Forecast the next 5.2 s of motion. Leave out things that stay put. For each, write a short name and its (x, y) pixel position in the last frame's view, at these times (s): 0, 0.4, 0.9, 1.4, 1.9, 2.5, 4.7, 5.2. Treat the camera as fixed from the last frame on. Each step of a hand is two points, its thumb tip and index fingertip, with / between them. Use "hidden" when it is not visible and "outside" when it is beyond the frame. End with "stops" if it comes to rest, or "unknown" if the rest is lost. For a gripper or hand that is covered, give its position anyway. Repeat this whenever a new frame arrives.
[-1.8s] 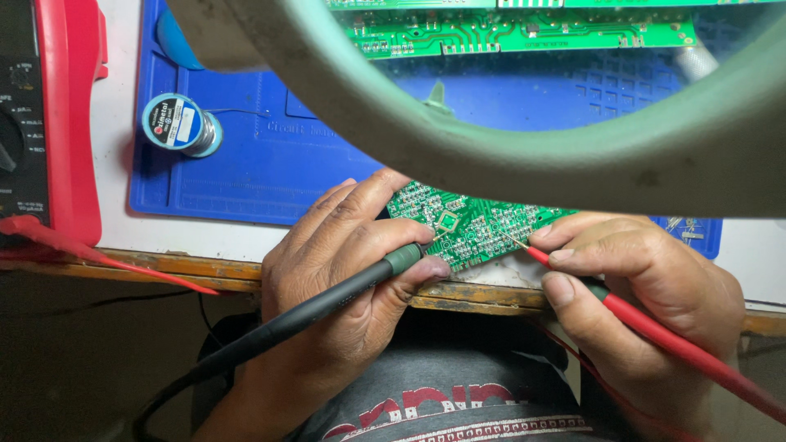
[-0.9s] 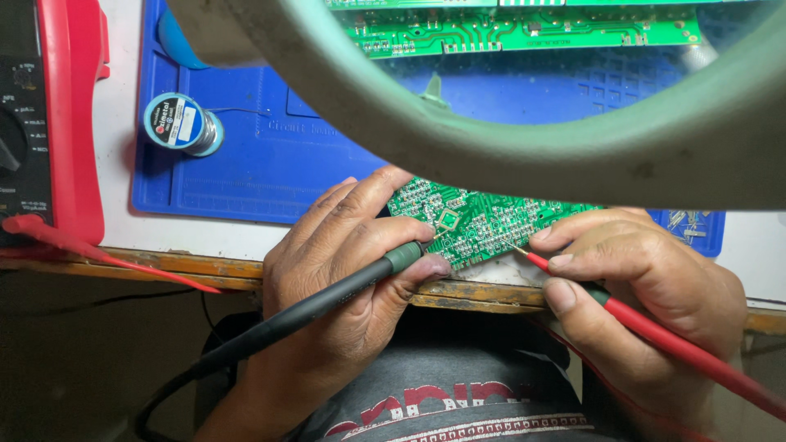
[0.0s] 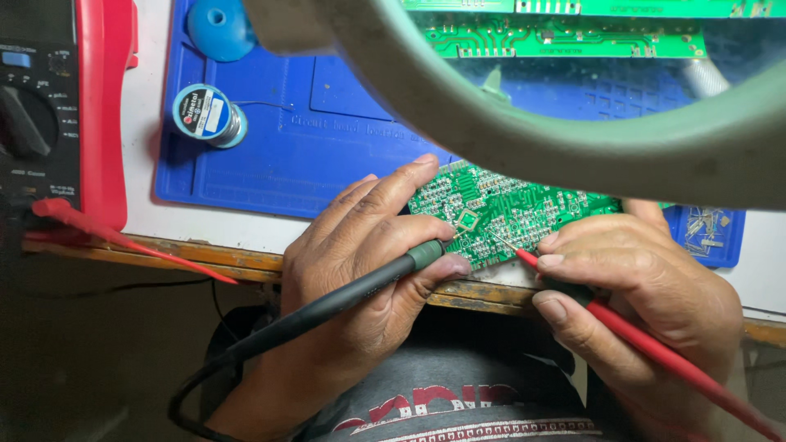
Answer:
black multimeter probe: (356, 291) (355, 290) (353, 287) (348, 288) (350, 295) (354, 294) outside outside
round magnifying lamp: (583, 29) (583, 29) (583, 29) (583, 29) (583, 29) (583, 29) (687, 183) (641, 140)
left hand: (464, 276)/(443, 240) (459, 279)/(441, 237) (458, 277)/(440, 238) (465, 278)/(443, 236) (457, 282)/(440, 239) (462, 281)/(446, 239) outside/(348, 290) (305, 277)/(329, 191)
right hand: (540, 305)/(548, 274) (541, 307)/(549, 277) (537, 312)/(552, 281) (534, 306)/(553, 283) (541, 311)/(557, 291) (542, 314)/(559, 289) unknown

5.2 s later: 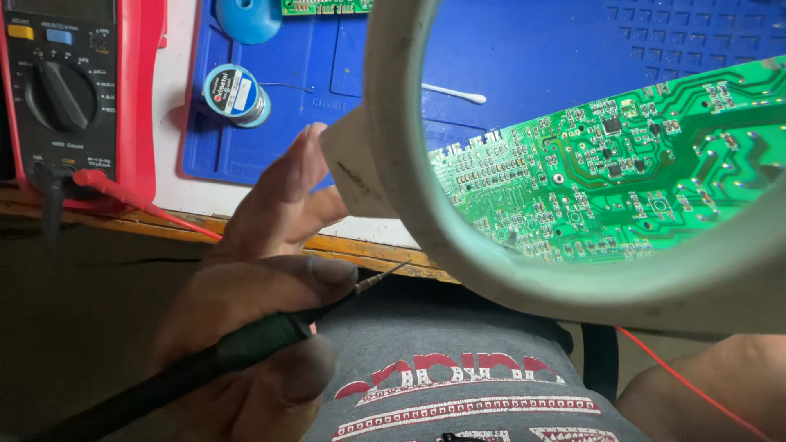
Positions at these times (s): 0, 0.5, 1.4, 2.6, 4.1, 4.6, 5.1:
black multimeter probe: (196, 368) (358, 286) (374, 294) (371, 296) (371, 294) (368, 293) (364, 294)
red multimeter probe: hidden (667, 355) (648, 347) (646, 347) (646, 346) (642, 349) (640, 348)
left hand: (311, 220)/(330, 154) (443, 253)/(420, 251) (441, 234)/(418, 252) (422, 234)/(412, 256) (430, 236)/(413, 258) (435, 239)/(415, 260) (435, 242)/(413, 256)

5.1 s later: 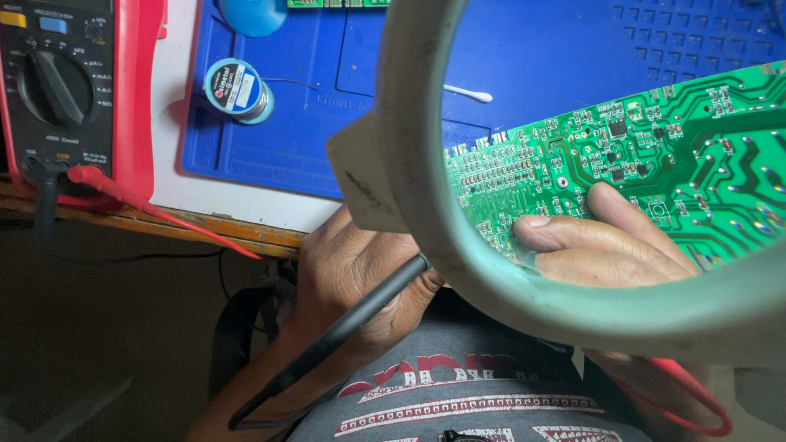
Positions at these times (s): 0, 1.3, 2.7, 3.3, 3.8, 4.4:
black multimeter probe: (375, 301) (381, 302) (367, 284) stops
red multimeter probe: (661, 363) (657, 363) (649, 349) stops
left hand: (449, 249)/(425, 263) (446, 241)/(424, 262) (436, 233)/(404, 247) (432, 229)/(404, 250) (424, 228)/(406, 249) (430, 232)/(404, 251)
right hand: (597, 313)/(522, 287) (595, 313)/(514, 284) (589, 298)/(522, 275) (602, 303)/(526, 278) (580, 302)/(529, 283) (576, 293)/(528, 273)

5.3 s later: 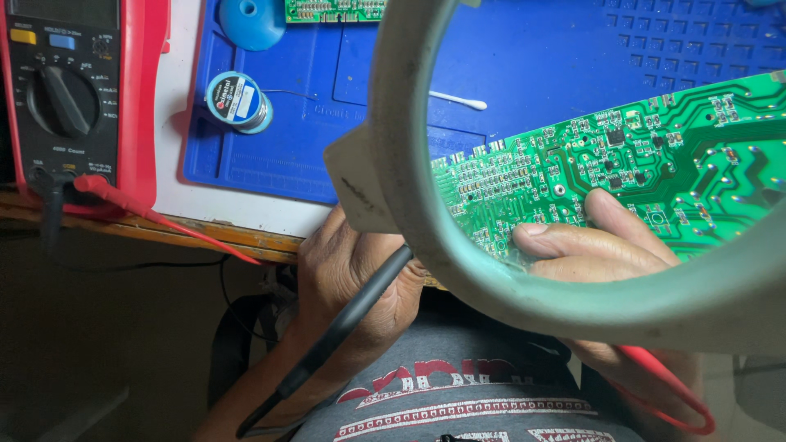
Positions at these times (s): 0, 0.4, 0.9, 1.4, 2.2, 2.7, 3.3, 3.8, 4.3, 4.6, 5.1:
right hand: (573, 300)/(522, 287) (567, 304)/(524, 286) (567, 300)/(520, 285) (565, 302)/(521, 284) (543, 304)/(523, 279) (563, 301)/(522, 282) (550, 304)/(524, 284) (561, 308)/(525, 284) (593, 291)/(531, 273) (585, 292)/(530, 279) (574, 295)/(533, 286)

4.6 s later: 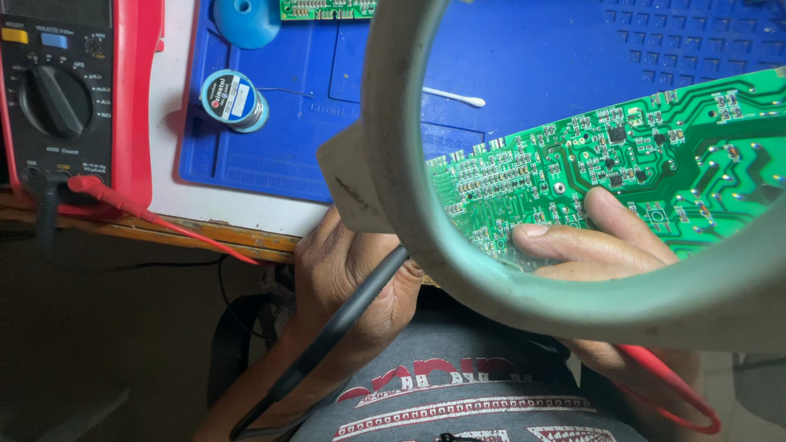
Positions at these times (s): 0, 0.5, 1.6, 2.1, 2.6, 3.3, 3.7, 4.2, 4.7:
right hand: (585, 293)/(530, 279) (574, 295)/(533, 286) (533, 313)/(539, 292) (537, 328)/(531, 292) (548, 345)/(533, 307) (581, 304)/(539, 254) (583, 304)/(553, 248) (548, 313)/(530, 279) (544, 307)/(534, 271)

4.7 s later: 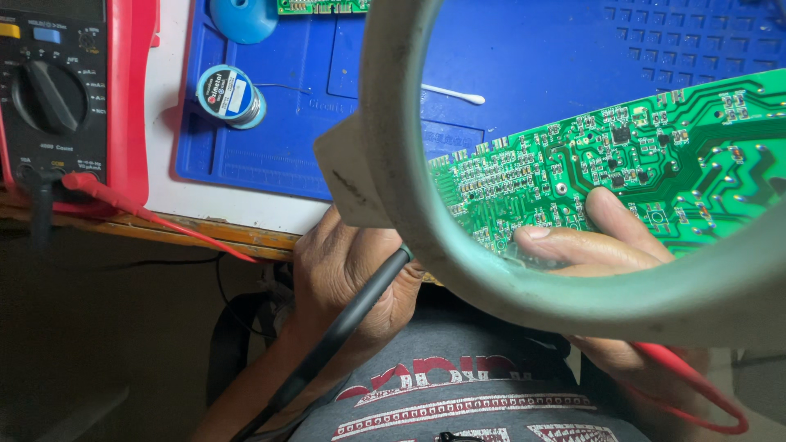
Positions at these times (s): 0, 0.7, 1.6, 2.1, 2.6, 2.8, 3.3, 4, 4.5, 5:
right hand: (548, 308)/(537, 271) (571, 309)/(542, 266) (577, 314)/(535, 284) (570, 302)/(540, 268) (558, 304)/(542, 271) (565, 315)/(539, 282) (554, 303)/(533, 294) (556, 317)/(542, 263) (558, 312)/(538, 275) (562, 313)/(530, 293)

